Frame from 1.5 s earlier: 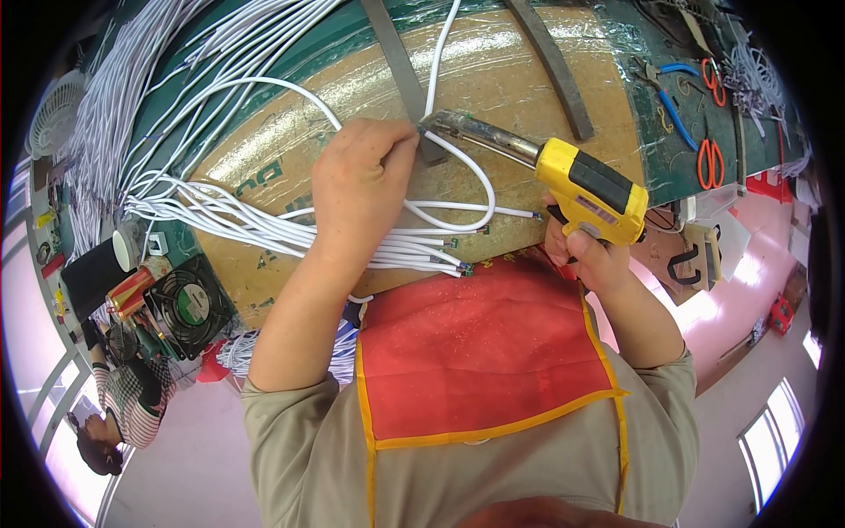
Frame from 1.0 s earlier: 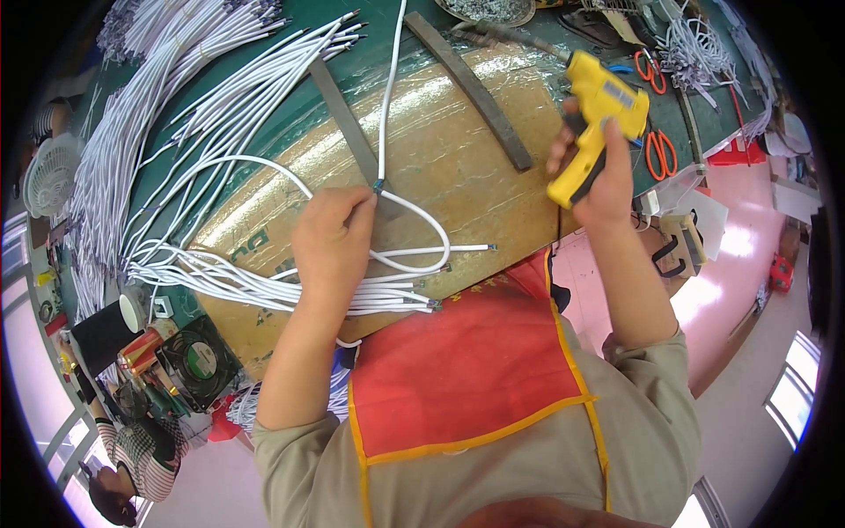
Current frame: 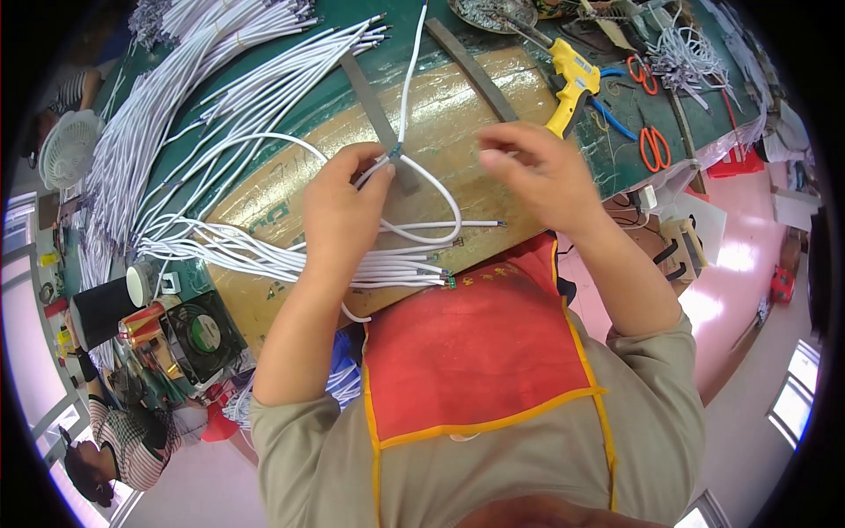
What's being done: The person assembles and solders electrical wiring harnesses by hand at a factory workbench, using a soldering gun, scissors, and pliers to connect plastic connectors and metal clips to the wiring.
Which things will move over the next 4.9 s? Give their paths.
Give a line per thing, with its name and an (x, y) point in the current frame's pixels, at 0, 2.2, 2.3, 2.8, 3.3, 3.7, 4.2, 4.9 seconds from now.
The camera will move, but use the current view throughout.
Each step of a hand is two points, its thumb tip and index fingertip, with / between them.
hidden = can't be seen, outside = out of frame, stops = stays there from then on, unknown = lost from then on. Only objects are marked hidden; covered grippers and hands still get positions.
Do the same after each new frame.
left hand: (387, 171)/(381, 157) (286, 190)/(280, 178) (282, 205)/(275, 194) (294, 224)/(286, 215) (327, 169)/(317, 157) (316, 94)/(308, 84) (320, 85)/(317, 78) (308, 78)/(305, 77)

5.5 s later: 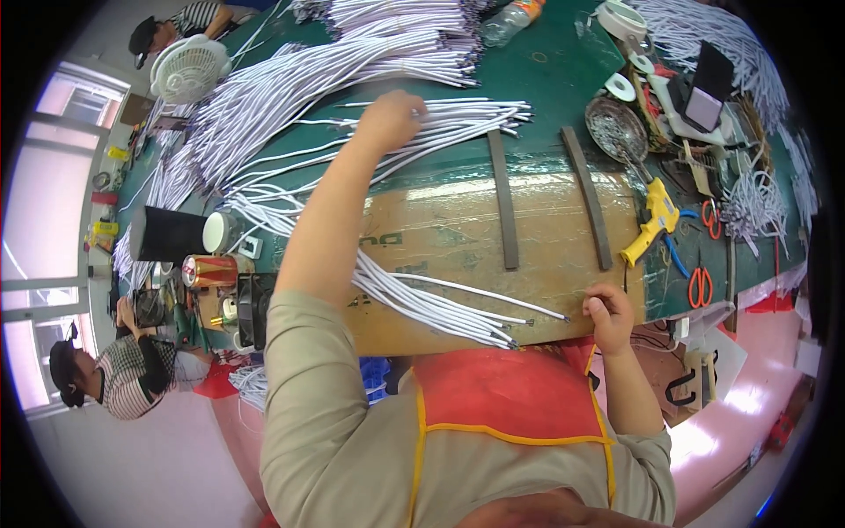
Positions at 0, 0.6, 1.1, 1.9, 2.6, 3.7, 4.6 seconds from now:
long white cable with green connector: (462, 286) (462, 286) (462, 286) (462, 286) (462, 286) (473, 283) (483, 287)
short white cable: hidden hidden hidden (464, 93) (500, 198) (491, 217) (491, 217)
small bunch of white cables: (420, 111) (427, 103) (418, 41) (439, 97) (443, 108) stops
left hand: (413, 123)/(421, 115) (430, 112)/(436, 92) (411, 62)/(414, 48) (451, 104)/(452, 94) (446, 181)/(448, 165) (534, 274)/(527, 272) (486, 299)/(479, 291)
right hand: (589, 303)/(587, 295) (585, 303)/(584, 296) (585, 299)/(583, 293) (582, 299)/(580, 291) (576, 297)/(579, 284) (566, 281)/(562, 269) (540, 230)/(533, 238)

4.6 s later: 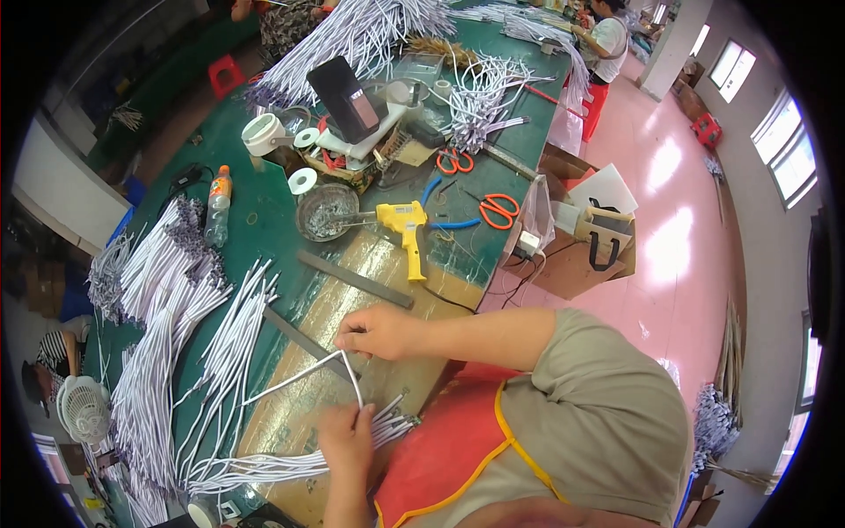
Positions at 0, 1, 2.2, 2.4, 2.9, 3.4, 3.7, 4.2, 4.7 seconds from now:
long white cable with green connector: (360, 405) (361, 401) (415, 388) (418, 388) (411, 396) (410, 397) (407, 396) stops
short white cable: (293, 379) (293, 379) (283, 384) (268, 389) (289, 423) (293, 420) (294, 420) (293, 417) (292, 413)
left hand: (368, 411)/(360, 411) (367, 398)/(366, 406) (341, 353)/(335, 345) (312, 361)/(309, 355) (330, 384)/(327, 380) (337, 385)/(333, 381) stops
right hand: (337, 344)/(345, 350) (334, 366)/(342, 375) (383, 367)/(377, 355) (386, 366)/(373, 348) (374, 376)/(366, 366) (373, 375)/(364, 366) (371, 376)/(364, 368) (376, 377)/(364, 370) (381, 376)/(361, 369)

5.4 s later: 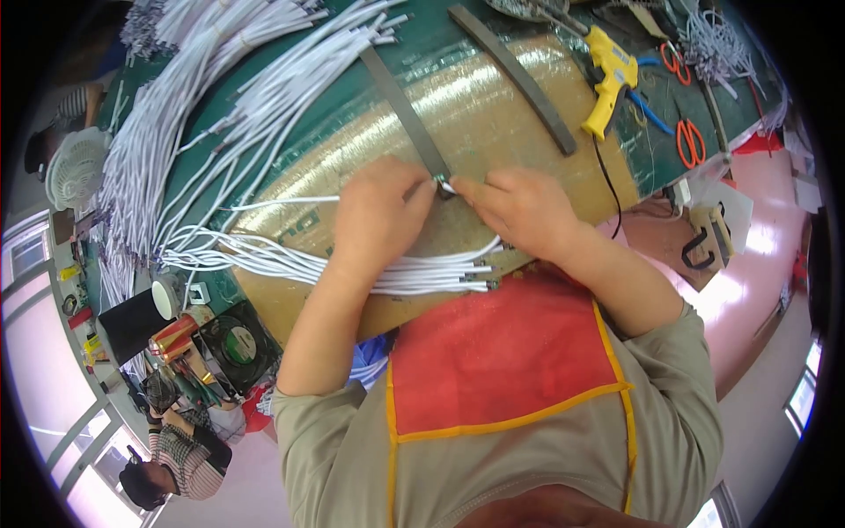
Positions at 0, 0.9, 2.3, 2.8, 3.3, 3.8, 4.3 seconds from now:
yellow soldering gun: (613, 66) (614, 75) (599, 141) (580, 171) (584, 168) stops
long white cable with green connector: (494, 244) (503, 261) stops
right hand: (484, 204)/(459, 183) (601, 110)/(623, 121) (573, 182)/(568, 173) (552, 208)/(547, 200) (559, 210)/(551, 189) (561, 210)/(549, 172) (565, 213)/(555, 181)

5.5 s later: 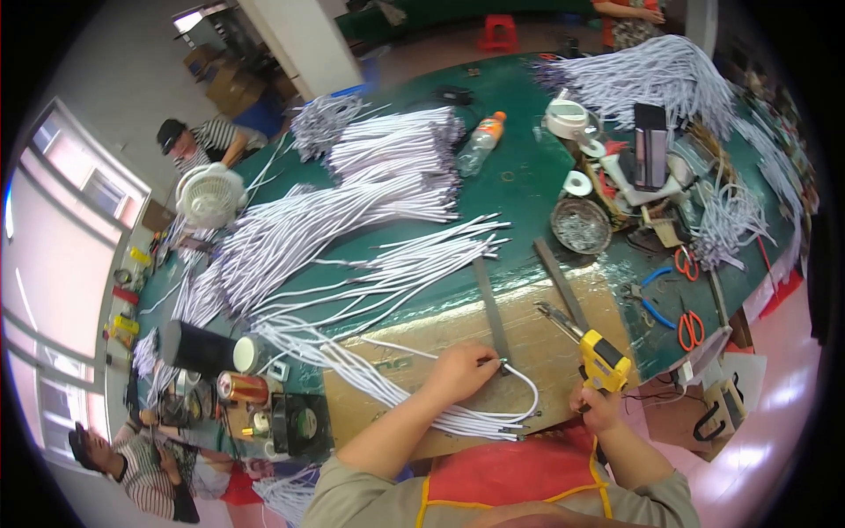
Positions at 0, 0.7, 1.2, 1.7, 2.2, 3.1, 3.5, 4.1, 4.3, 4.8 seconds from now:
yellow soldering gun: (603, 362) (608, 358) (593, 362) (592, 364) (584, 361) (612, 359) (615, 363) (598, 367) (614, 362) (614, 361)
right hand: (584, 394)/(582, 364) (590, 389)/(588, 367) (575, 391)/(575, 377) (574, 391)/(573, 380) (566, 392)/(567, 384) (591, 390)/(590, 358) (590, 395)/(590, 371) (575, 395)/(575, 394) (593, 391)/(591, 365) (593, 391)/(592, 360)

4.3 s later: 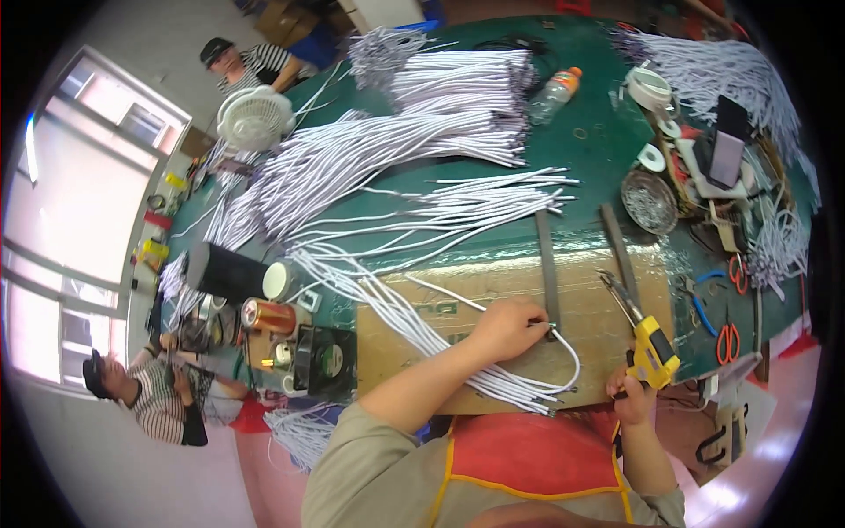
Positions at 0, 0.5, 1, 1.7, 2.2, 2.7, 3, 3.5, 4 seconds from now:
yellow soldering gun: (654, 352) (654, 352) (652, 351) (642, 351) (624, 346) (673, 315) (700, 269) (685, 253) (686, 258)
left hand: (546, 327)/(542, 324) (546, 327)/(543, 324) (546, 327)/(541, 324) (539, 328)/(536, 323) (529, 325)/(524, 321) stops
right hand: (627, 378)/(630, 350) (629, 379)/(632, 345) (629, 377)/(631, 343) (616, 377)/(621, 356) (602, 375)/(603, 364) (654, 333)/(656, 328) (680, 290)/(678, 297) (670, 270)/(668, 274) (671, 273)/(668, 278)

